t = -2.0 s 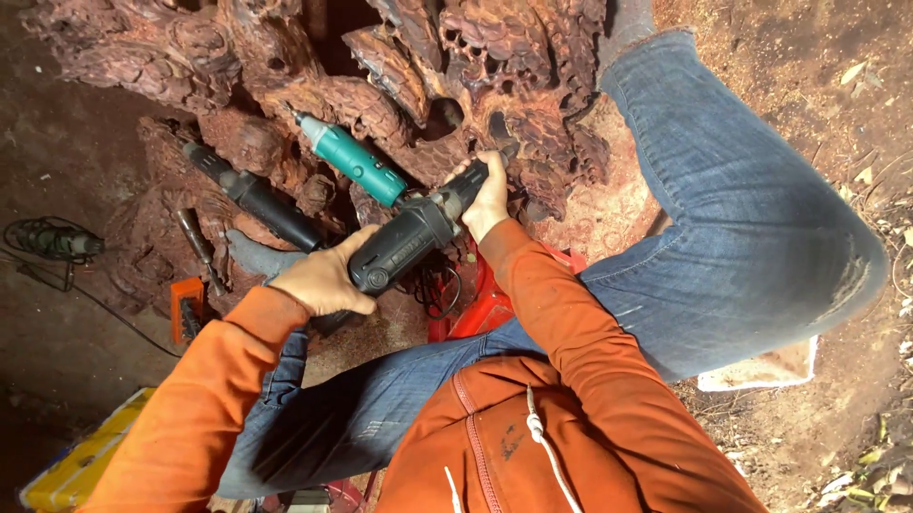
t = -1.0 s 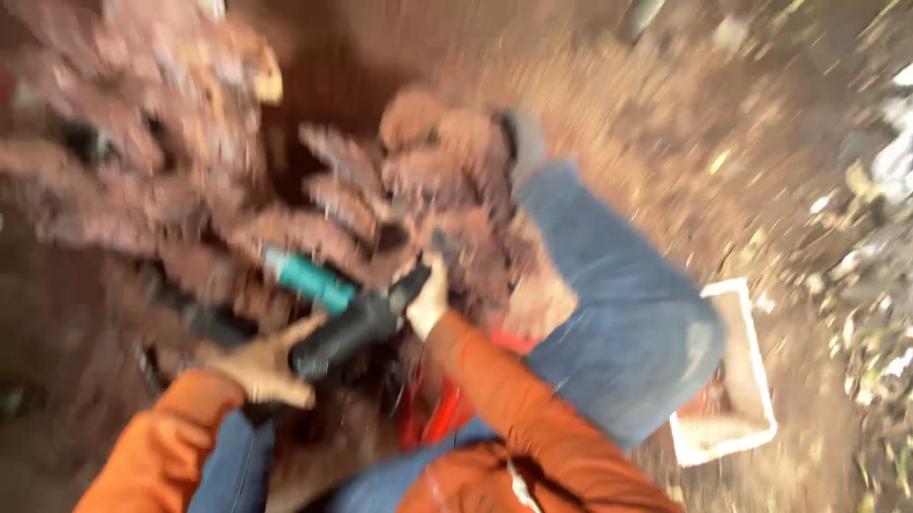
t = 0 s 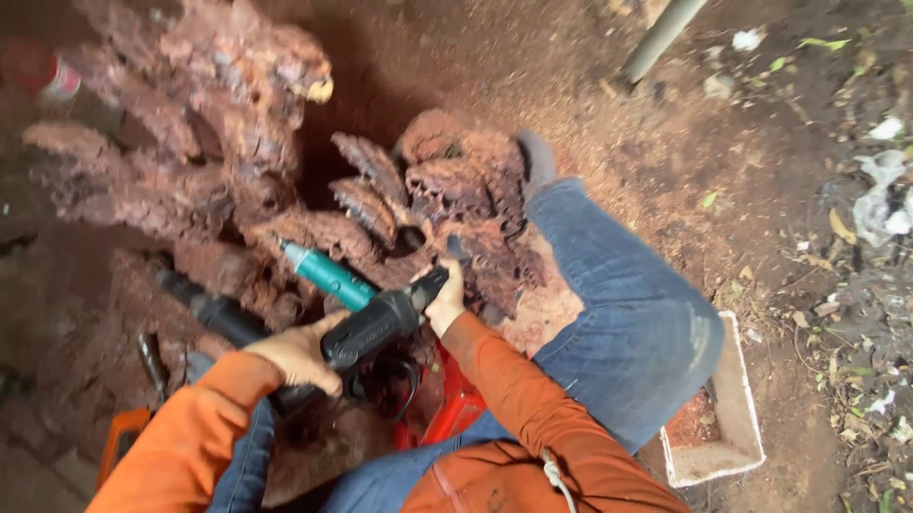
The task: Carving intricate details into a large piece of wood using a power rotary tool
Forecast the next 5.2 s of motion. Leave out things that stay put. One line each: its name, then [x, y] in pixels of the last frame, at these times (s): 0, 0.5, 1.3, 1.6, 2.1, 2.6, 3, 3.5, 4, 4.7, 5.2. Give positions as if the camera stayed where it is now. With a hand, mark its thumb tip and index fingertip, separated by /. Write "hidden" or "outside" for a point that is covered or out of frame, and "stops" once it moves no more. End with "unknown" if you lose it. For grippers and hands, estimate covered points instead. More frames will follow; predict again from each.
large black rotary die grinder: [382, 319] [365, 342] [376, 328] [375, 333] [389, 347] [374, 321] [374, 319] [399, 351] [411, 360] [371, 328] [400, 353]
left hand: [345, 401]/[354, 321] [326, 427]/[331, 341] [352, 404]/[355, 327] [355, 410]/[357, 333] [395, 430]/[381, 351] [337, 391]/[345, 312] [350, 393]/[350, 314] [407, 439]/[381, 358] [440, 457]/[403, 380] [359, 407]/[356, 332] [418, 442]/[394, 364]
right hand: [435, 259]/[434, 270] [424, 273]/[423, 283] [427, 265]/[428, 274] [425, 263]/[424, 272] [424, 269]/[424, 275] [427, 258]/[422, 266] [428, 257]/[422, 264] [429, 271]/[427, 277] [423, 276]/[421, 282] [423, 261]/[419, 268] [426, 271]/[422, 278]

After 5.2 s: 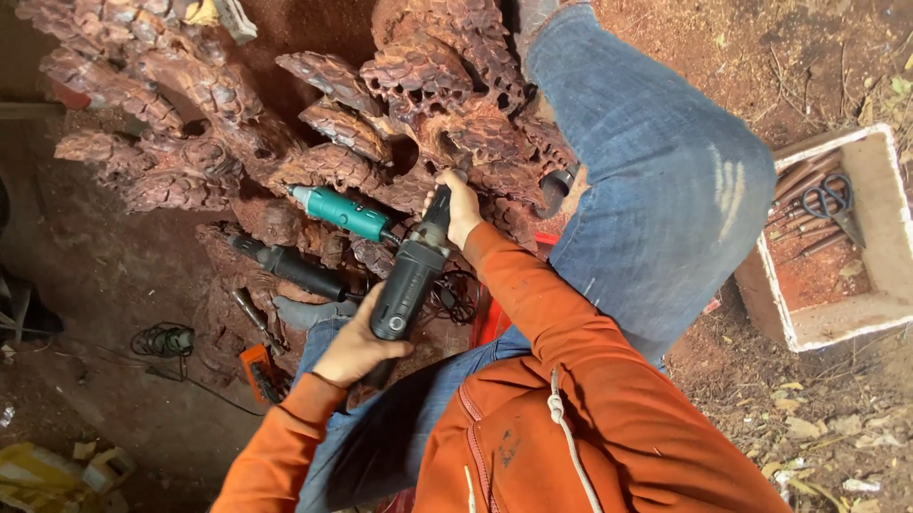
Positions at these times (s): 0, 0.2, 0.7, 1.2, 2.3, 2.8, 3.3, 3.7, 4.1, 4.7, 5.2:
large black rotary die grinder: [415, 268] [434, 289] [478, 292] [480, 284] [490, 263] [465, 264] [450, 312] [445, 328] [465, 301] [459, 301] [436, 291]
left hand: [431, 349]/[404, 281] [457, 375]/[417, 312] [505, 375]/[459, 312] [509, 367]/[463, 308] [533, 351]/[472, 293] [482, 352]/[440, 287] [450, 416]/[421, 334] [451, 416]/[422, 346] [467, 385]/[440, 323] [470, 377]/[439, 320] [443, 376]/[411, 314]
right hand: [432, 178]/[433, 186] [431, 197]/[433, 203] [461, 200]/[470, 204] [463, 194]/[469, 198] [466, 183]/[470, 191] [461, 177]/[465, 184] [450, 217]/[459, 220] [433, 237]/[442, 238] [456, 211]/[470, 212] [449, 213]/[461, 214] [427, 194]/[436, 198]

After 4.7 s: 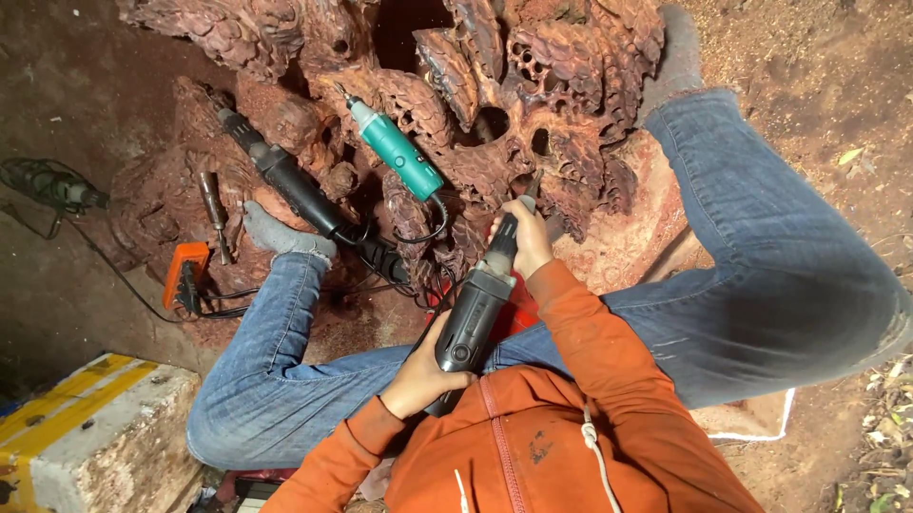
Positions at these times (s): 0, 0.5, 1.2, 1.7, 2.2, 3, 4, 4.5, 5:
large black rotary die grinder: [482, 296] [480, 280] [503, 237] [500, 241] [491, 247] [486, 251] [482, 249] [480, 256] [497, 251]
left hand: [488, 378]/[461, 307] [478, 371]/[453, 294] [580, 304]/[511, 241] [546, 323]/[478, 245] [519, 340]/[462, 255] [498, 350]/[455, 260] [489, 346]/[443, 260] [483, 354]/[445, 271] [493, 338]/[466, 262]
right hand: [499, 206]/[505, 211] [499, 181]/[503, 188] [496, 164]/[489, 171] [500, 158]/[497, 168] [498, 162]/[495, 171] [496, 160]/[500, 168] [495, 164]/[498, 173] [496, 164]/[500, 168] [517, 156]/[520, 162]

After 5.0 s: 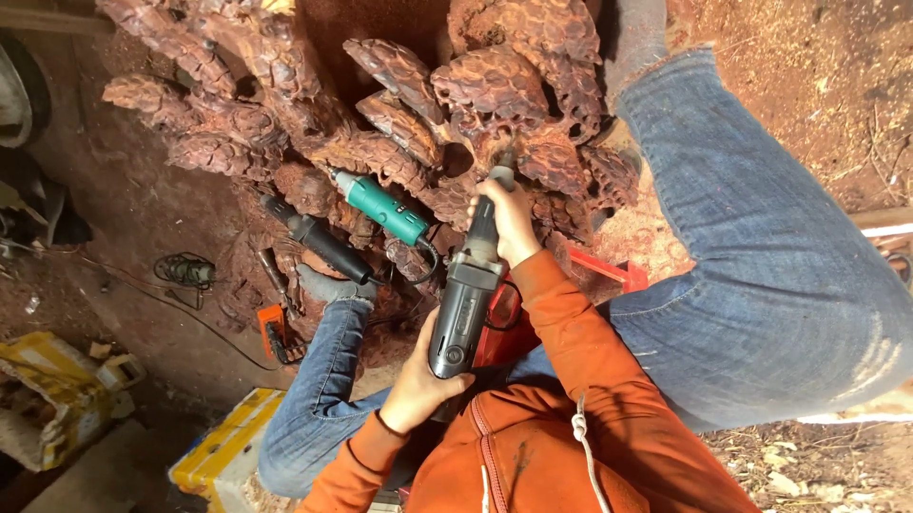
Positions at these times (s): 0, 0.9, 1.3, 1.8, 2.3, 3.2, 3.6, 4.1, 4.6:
large black rotary die grinder: [469, 288] [469, 291] [454, 270] [456, 287] [447, 286] [443, 286] [454, 291] [471, 296] [456, 288]
left hand: [472, 378]/[442, 304] [474, 383]/[446, 310] [445, 368]/[423, 285] [466, 377]/[440, 302] [446, 379]/[425, 303] [442, 381]/[425, 304] [463, 386]/[435, 314] [486, 383]/[456, 314] [461, 373]/[439, 308]
right hand: [475, 188]/[481, 192] [469, 192]/[487, 182] [480, 172]/[495, 175] [469, 185]/[491, 176] [463, 190]/[490, 178] [463, 190]/[494, 174] [454, 193]/[497, 167] [461, 199]/[499, 166] [451, 199]/[501, 166]

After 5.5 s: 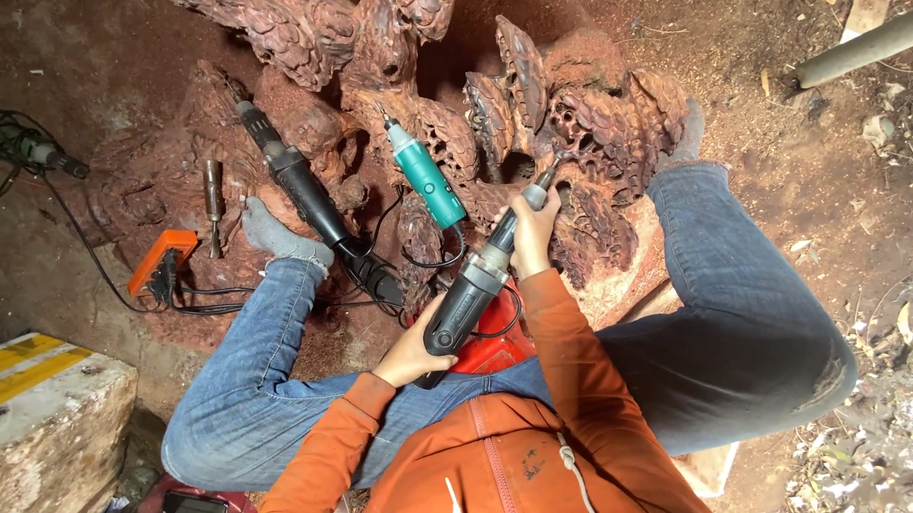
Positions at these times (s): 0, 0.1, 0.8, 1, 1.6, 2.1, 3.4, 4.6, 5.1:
large black rotary die grinder: [478, 282] [479, 280] [476, 286] [476, 289] [475, 289] [474, 293] [494, 283] [496, 298] [500, 288]
left hand: [463, 363]/[452, 292] [464, 362]/[452, 292] [460, 366]/[451, 296] [457, 371]/[451, 300] [458, 370]/[451, 298] [456, 372]/[449, 302] [487, 368]/[472, 298] [500, 384]/[479, 311] [504, 380]/[485, 309]

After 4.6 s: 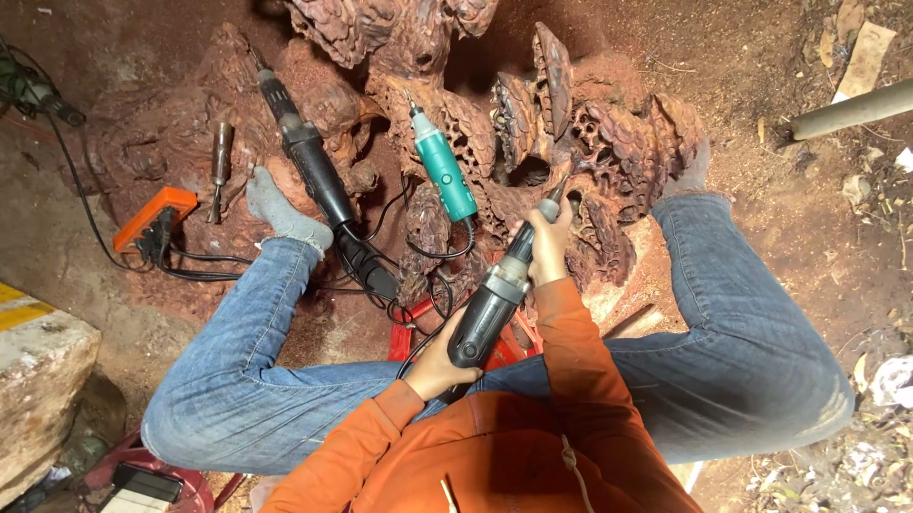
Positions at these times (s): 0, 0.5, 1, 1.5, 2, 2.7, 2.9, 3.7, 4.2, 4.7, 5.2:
large black rotary die grinder: [496, 295] [502, 285] [508, 281] [506, 279] [511, 275] [510, 280] [497, 292] [492, 327] [471, 345] [436, 312] [299, 212]
left hand: [494, 378]/[479, 306] [499, 373]/[486, 303] [501, 370]/[488, 304] [512, 364]/[492, 299] [506, 363]/[491, 298] [498, 369]/[484, 307] [472, 385]/[463, 316] [410, 419]/[423, 392] [412, 462]/[428, 359] [470, 364]/[457, 326] [326, 215]/[309, 215]
right hand: [522, 209]/[563, 198] [519, 204]/[562, 200] [516, 199]/[553, 202] [518, 197]/[559, 201] [519, 194]/[551, 201] [525, 198]/[568, 199] [526, 208]/[539, 198] [541, 229]/[538, 230] [533, 236]/[534, 239] [445, 239]/[464, 204] [485, 259]/[497, 237]

